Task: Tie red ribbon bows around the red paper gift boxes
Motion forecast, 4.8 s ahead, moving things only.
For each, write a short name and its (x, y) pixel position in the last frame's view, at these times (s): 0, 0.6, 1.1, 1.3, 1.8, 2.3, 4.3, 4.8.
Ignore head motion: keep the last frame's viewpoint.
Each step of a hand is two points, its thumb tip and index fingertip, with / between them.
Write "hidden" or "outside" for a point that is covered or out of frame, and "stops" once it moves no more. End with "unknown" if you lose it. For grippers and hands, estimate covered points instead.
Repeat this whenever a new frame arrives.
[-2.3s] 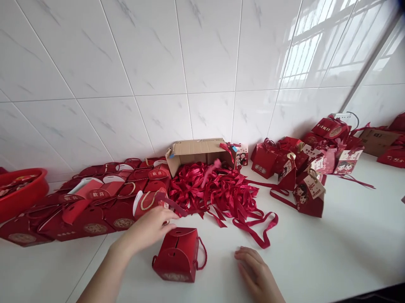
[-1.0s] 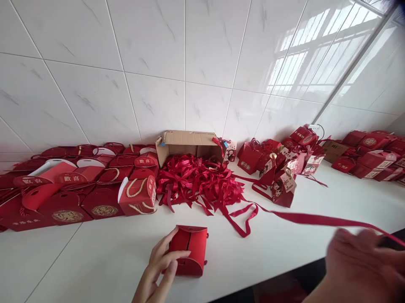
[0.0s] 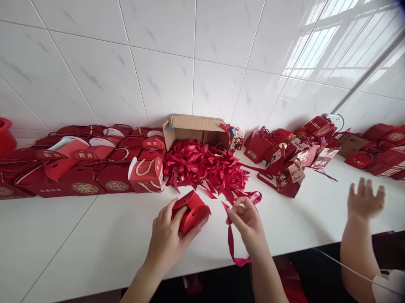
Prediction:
red gift box with red cord handles: (191, 213) (186, 215) (182, 216) (182, 218) (182, 218) (182, 222) (182, 218) (182, 218)
red satin ribbon: (234, 251) (246, 245) (234, 226) (204, 218) (209, 225) (180, 215) (179, 211) (175, 214)
left hand: (195, 228)/(188, 209) (184, 214)/(190, 204) (183, 198)/(188, 199) (179, 191)/(183, 186) (168, 215)/(167, 208) (159, 213)/(154, 206) (147, 212)/(146, 215) (149, 214)/(151, 216)
right hand: (229, 208)/(235, 208) (202, 211)/(208, 209) (195, 200)/(192, 189) (191, 191)/(187, 194) (227, 181)/(221, 197) (176, 210)/(183, 224) (212, 203)/(211, 203) (211, 203)/(208, 207)

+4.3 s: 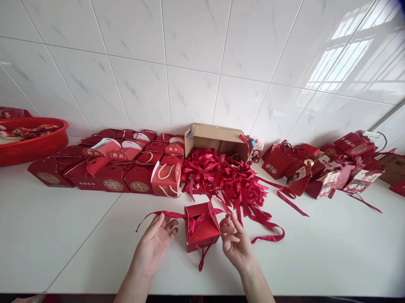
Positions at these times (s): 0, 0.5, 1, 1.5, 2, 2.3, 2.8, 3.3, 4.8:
red satin ribbon: (197, 220) (193, 221) (203, 216) (200, 213) (220, 211) (221, 208) (224, 204) (242, 213) (250, 210)
left hand: (168, 215)/(166, 218) (169, 217)/(171, 220) (155, 219)/(151, 223) (139, 210)/(137, 216) (176, 189)/(177, 183) (190, 179)/(192, 176) (198, 178)/(205, 175) (206, 173)/(212, 171) (208, 176)/(214, 178)
right hand: (231, 216)/(230, 216) (229, 216)/(226, 220) (256, 211)/(256, 212) (253, 211)/(251, 212) (247, 188)/(244, 185) (240, 183)/(239, 184) (241, 179)/(238, 182) (259, 181)/(260, 189) (271, 182)/(269, 187)

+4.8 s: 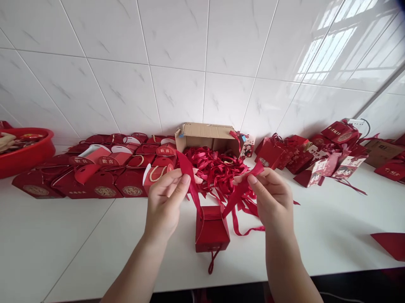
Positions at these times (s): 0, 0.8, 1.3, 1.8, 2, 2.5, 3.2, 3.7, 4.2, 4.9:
red satin ribbon: (230, 205) (215, 199) (213, 187) (210, 221) (210, 220) (211, 221) (212, 220) (212, 222) stops
left hand: (189, 176)/(196, 177) (209, 187)/(207, 173) (203, 181)/(201, 159) unknown
right hand: (250, 176)/(249, 181) (225, 193)/(215, 196) (233, 189)/(219, 186) (268, 223)/(264, 226) (269, 220)/(268, 213) (216, 227)/(213, 209) (227, 220)/(230, 228) (228, 222)/(237, 239) (230, 228)/(238, 237) (230, 226)/(234, 242)

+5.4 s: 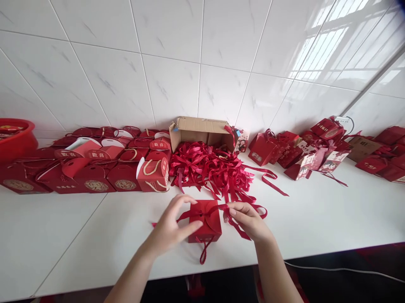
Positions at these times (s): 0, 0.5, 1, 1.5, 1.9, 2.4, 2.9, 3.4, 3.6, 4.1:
red satin ribbon: (206, 212) (210, 208) (205, 211) (200, 215) (207, 208) (205, 208) (205, 208) (204, 211) (204, 212) (206, 222)
left hand: (197, 217)/(194, 204) (205, 204)/(204, 190) (195, 210)/(191, 218) (210, 201)/(209, 213) (202, 197)/(206, 197) (201, 211)/(201, 212) (199, 211)/(199, 212) (199, 209)/(200, 210) (200, 206)/(198, 202) (200, 212)/(203, 215)
right hand: (229, 209)/(225, 219) (213, 213)/(210, 207) (208, 210)/(204, 214) (204, 213)/(202, 219) (207, 207)/(214, 223) (209, 207)/(215, 206) (207, 211)/(204, 214) (206, 210)/(205, 220) (208, 208)/(205, 218) (217, 211)/(213, 206)

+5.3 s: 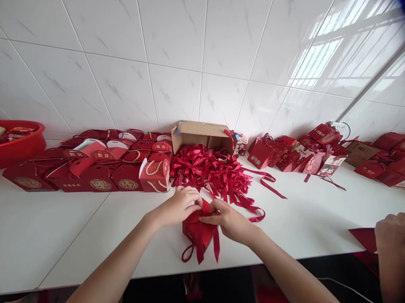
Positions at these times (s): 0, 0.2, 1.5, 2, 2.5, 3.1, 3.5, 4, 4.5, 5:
red gift box with red cord handles: (200, 225) (200, 225) (203, 226) (203, 228) (202, 229) (202, 229) (202, 230) (203, 232) (207, 247) (357, 222)
red satin ribbon: (204, 226) (205, 225) (208, 220) (209, 220) (208, 219) (208, 216) (207, 217) (207, 220) (206, 234) (347, 198)
left hand: (200, 205)/(200, 211) (199, 203)/(198, 208) (208, 213)/(194, 213) (209, 212)/(202, 215) (210, 211)/(203, 217) (208, 214)/(199, 218) (209, 213)/(200, 219) (208, 215)/(198, 217) (191, 233)/(196, 217) (191, 255)/(189, 229)
right hand: (215, 217)/(197, 221) (215, 218)/(197, 222) (220, 210)/(218, 212) (220, 209)/(221, 208) (216, 208)/(218, 212) (219, 206)/(224, 213) (219, 205)/(221, 211) (223, 210)/(218, 203) (215, 273)/(216, 203) (276, 222)/(301, 222)

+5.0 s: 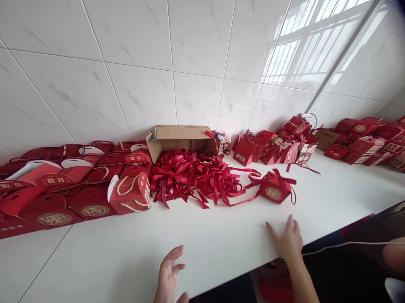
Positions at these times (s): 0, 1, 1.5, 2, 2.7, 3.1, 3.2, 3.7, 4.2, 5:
red gift box with gold cord handles: (130, 194) (130, 194) (130, 194) (130, 194) (141, 215) (141, 222) (141, 221) (141, 225) (146, 235) (148, 237)
red satin ribbon: (246, 195) (257, 183) (250, 194) (243, 196) (247, 205) (250, 211) (250, 212) (245, 212) (239, 220) (224, 227)
right hand: (268, 221)/(290, 215) (258, 165)/(261, 163) (242, 177)/(240, 173) (245, 201)/(242, 198) (258, 233)/(248, 229) (256, 236)/(254, 237) (256, 236)/(255, 238) (245, 226)/(251, 244) (220, 235)/(218, 238) (190, 227)/(194, 245)

